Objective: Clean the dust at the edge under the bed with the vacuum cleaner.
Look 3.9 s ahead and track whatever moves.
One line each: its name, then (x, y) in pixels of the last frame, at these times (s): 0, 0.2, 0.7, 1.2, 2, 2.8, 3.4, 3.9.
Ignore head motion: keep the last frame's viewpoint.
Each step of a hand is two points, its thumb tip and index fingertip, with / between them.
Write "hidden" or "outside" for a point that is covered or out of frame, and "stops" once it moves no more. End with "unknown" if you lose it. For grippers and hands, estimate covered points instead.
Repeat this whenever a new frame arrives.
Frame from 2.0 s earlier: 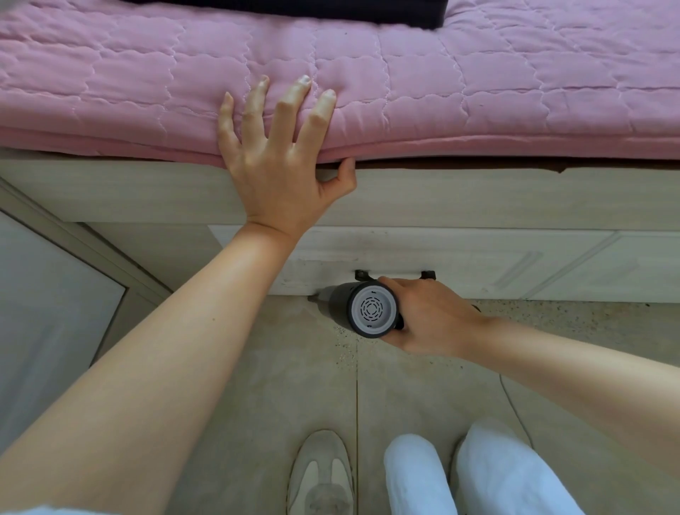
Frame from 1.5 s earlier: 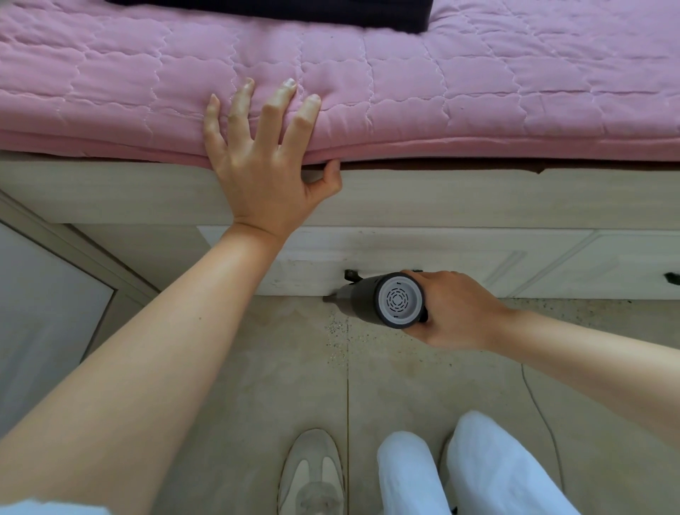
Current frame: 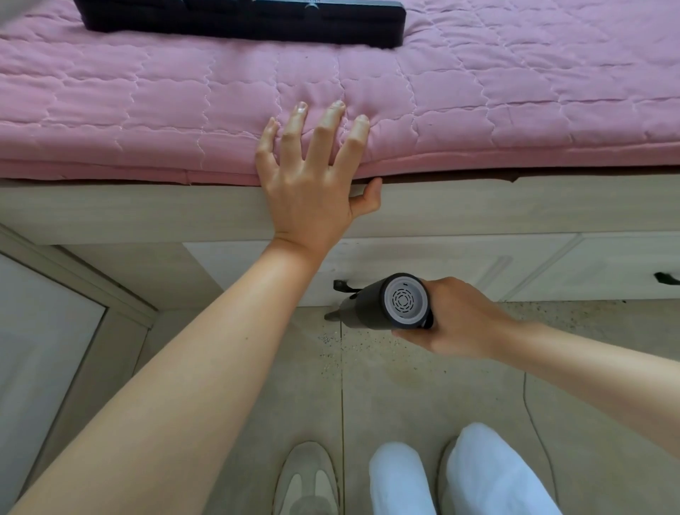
black handheld vacuum cleaner: (387, 304) (392, 313) (387, 320) (383, 318) (384, 323) (380, 330) (406, 326) (404, 316)
left hand: (371, 158)/(343, 115) (370, 157)/(344, 114) (369, 157)/(341, 117) (368, 159)/(340, 114) (377, 174)/(339, 115) (378, 175)/(339, 115) (387, 173)/(349, 110) (425, 171)/(397, 104)
right hand: (394, 329)/(389, 295) (402, 338)/(402, 312) (395, 346)/(388, 308) (396, 344)/(395, 318) (400, 348)/(398, 324) (396, 356)/(392, 335) (425, 350)/(427, 334) (423, 336)/(415, 319)

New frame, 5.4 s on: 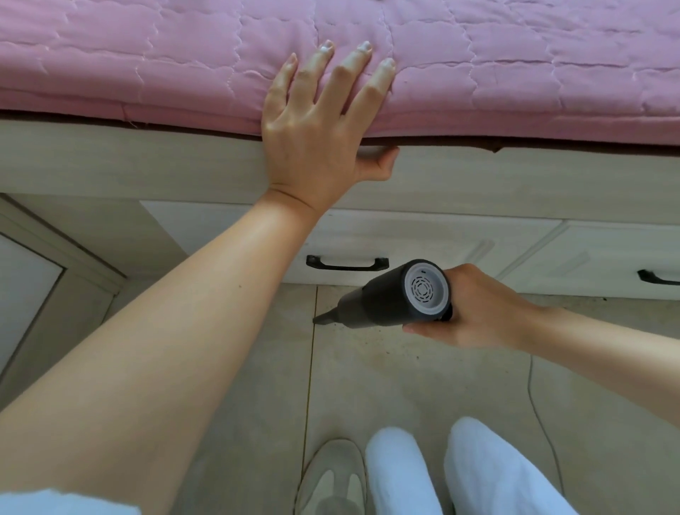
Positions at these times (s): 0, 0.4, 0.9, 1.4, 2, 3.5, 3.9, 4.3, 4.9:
black handheld vacuum cleaner: (396, 297) (393, 298) (393, 302) (425, 291) (422, 298) (418, 291) (427, 310) (420, 314) (450, 298)
left hand: (391, 131)/(372, 57) (387, 127)/(369, 54) (392, 131)/(369, 59) (396, 129)/(367, 58) (398, 128)/(368, 56) (395, 128)/(367, 57) (395, 128)/(367, 57) (396, 128)/(367, 55) (408, 130)/(392, 49)
right hand: (406, 326)/(406, 296) (402, 323)/(400, 282) (410, 325)/(412, 299) (433, 321)/(440, 297) (429, 329)/(448, 310) (421, 325)/(426, 294) (438, 344)/(449, 322) (429, 349)/(433, 324) (457, 331)/(471, 311)

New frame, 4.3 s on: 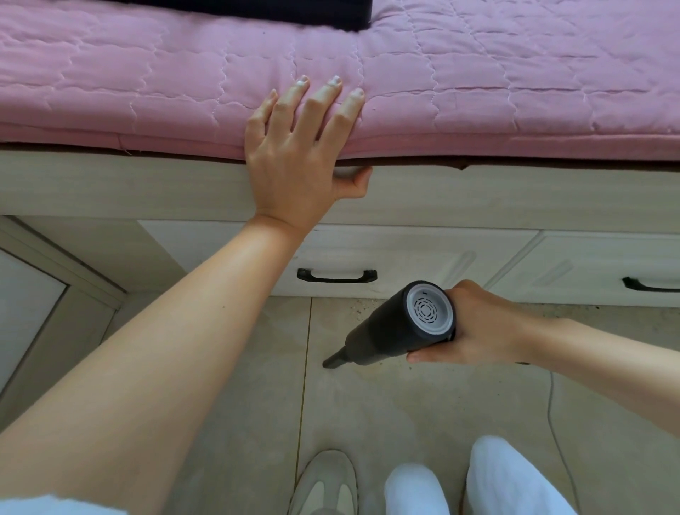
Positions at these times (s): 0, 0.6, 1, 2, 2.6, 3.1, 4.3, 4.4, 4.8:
black handheld vacuum cleaner: (398, 324) (426, 308) (442, 310) (447, 296) (438, 300) (437, 310) (480, 302) (481, 303) (484, 307)
left hand: (371, 149)/(340, 86) (384, 150)/(364, 80) (410, 150)/(390, 76) (442, 150)/(416, 86) (430, 148)/(410, 90) stops
right hand: (407, 357)/(410, 333) (434, 339)/(446, 320) (452, 341)/(463, 322) (454, 326)/(458, 295) (442, 328)/(441, 287) (445, 337)/(440, 294) (490, 335)/(506, 315) (489, 334)/(507, 314) (493, 339)/(512, 321)

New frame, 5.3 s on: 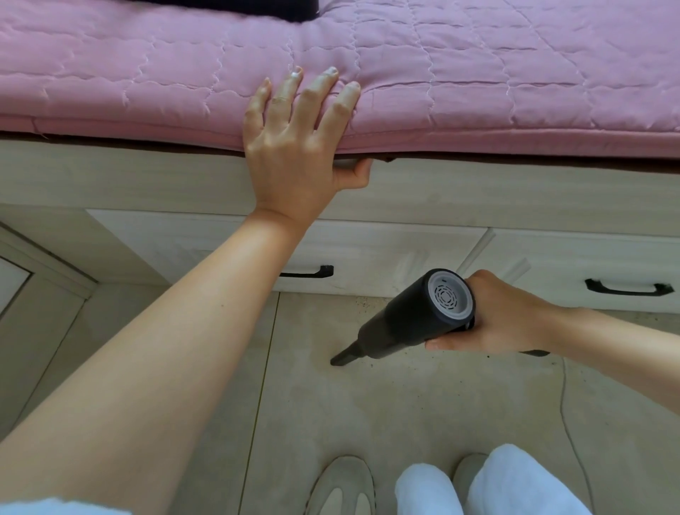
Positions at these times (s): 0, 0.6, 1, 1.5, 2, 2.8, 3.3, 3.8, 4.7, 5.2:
black handheld vacuum cleaner: (414, 315) (422, 310) (443, 315) (465, 315) (449, 297) (415, 305) (445, 296) (469, 299) (490, 317) (513, 335)
left hand: (369, 143)/(338, 81) (367, 141)/(336, 77) (379, 147)/(351, 79) (426, 134)/(413, 68) (427, 144)/(409, 81) (432, 142)/(410, 81) (431, 141)/(408, 81) (431, 139)/(409, 80) (434, 144)/(418, 73) (489, 154)/(483, 78)
right hand: (427, 343)/(434, 322) (432, 341)/(442, 320) (454, 343)/(462, 322) (478, 342)/(488, 327) (458, 329)/(469, 309) (421, 330)/(421, 291) (450, 324)/(450, 285) (473, 333)/(492, 311) (500, 354)/(517, 330) (528, 371)/(535, 350)

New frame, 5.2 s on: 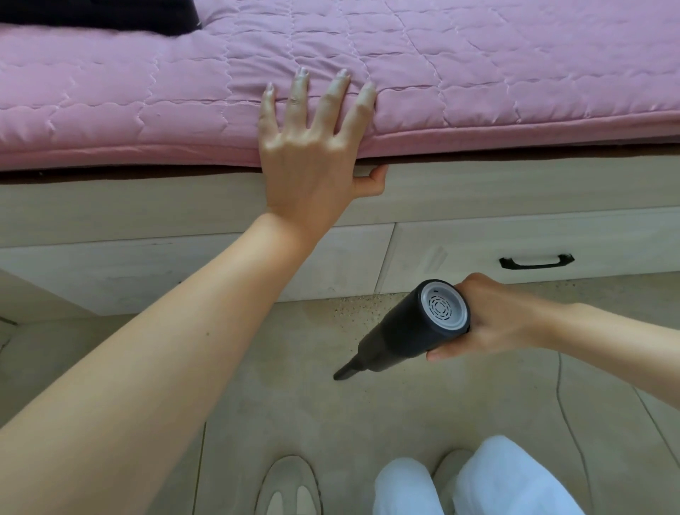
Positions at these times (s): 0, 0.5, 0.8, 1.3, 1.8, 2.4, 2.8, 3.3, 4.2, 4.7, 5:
black handheld vacuum cleaner: (411, 325) (434, 339) (428, 320) (425, 317) (437, 314) (405, 294) (390, 286) (380, 295) (420, 289) (430, 298) (414, 292)
left hand: (373, 155)/(351, 84) (366, 144)/(345, 88) (368, 143)/(347, 89) (366, 142)/(347, 90) (373, 145)/(347, 91) stops
right hand: (427, 356)/(427, 337) (453, 364)/(443, 338) (446, 348)/(456, 331) (442, 347)/(449, 324) (452, 338)/(456, 324) (414, 323)/(415, 293) (397, 312)/(396, 273) (386, 322)/(381, 275) (427, 319)/(441, 297) (440, 325)/(461, 314) (421, 318)/(423, 290)

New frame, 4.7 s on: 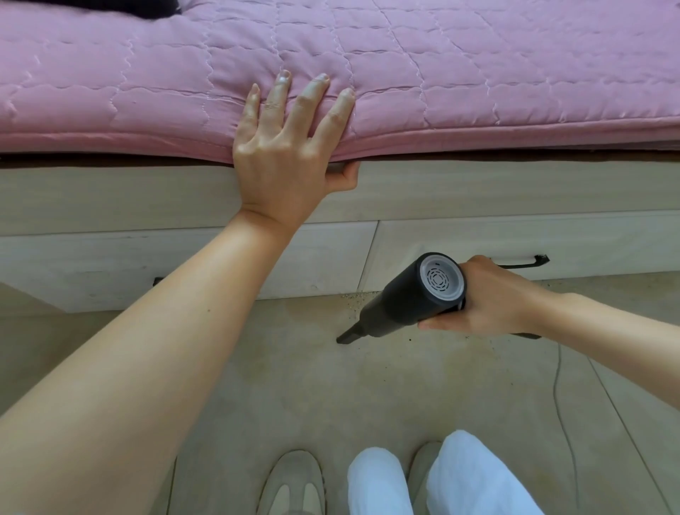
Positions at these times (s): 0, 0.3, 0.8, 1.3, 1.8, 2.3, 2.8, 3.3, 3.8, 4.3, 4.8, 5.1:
black handheld vacuum cleaner: (410, 295) (395, 290) (421, 303) (433, 283) (443, 286) (466, 309) (486, 320) (471, 289) (465, 301) (445, 294) (431, 288) (420, 295)
left hand: (355, 143)/(332, 85) (354, 145)/(333, 86) (353, 143)/(333, 86) (356, 135)/(331, 82) (389, 142)/(363, 77) (390, 141)/(365, 81) stops
right hand: (420, 322)/(441, 312) (402, 315)/(404, 287) (433, 330)/(441, 317) (444, 309)/(453, 296) (460, 310)/(465, 293) (485, 332)/(493, 317) (506, 343)/(503, 323) (482, 315)/(493, 298) (480, 329)/(471, 297) (457, 322)/(451, 286) (442, 315)/(435, 277) (431, 314)/(428, 280)

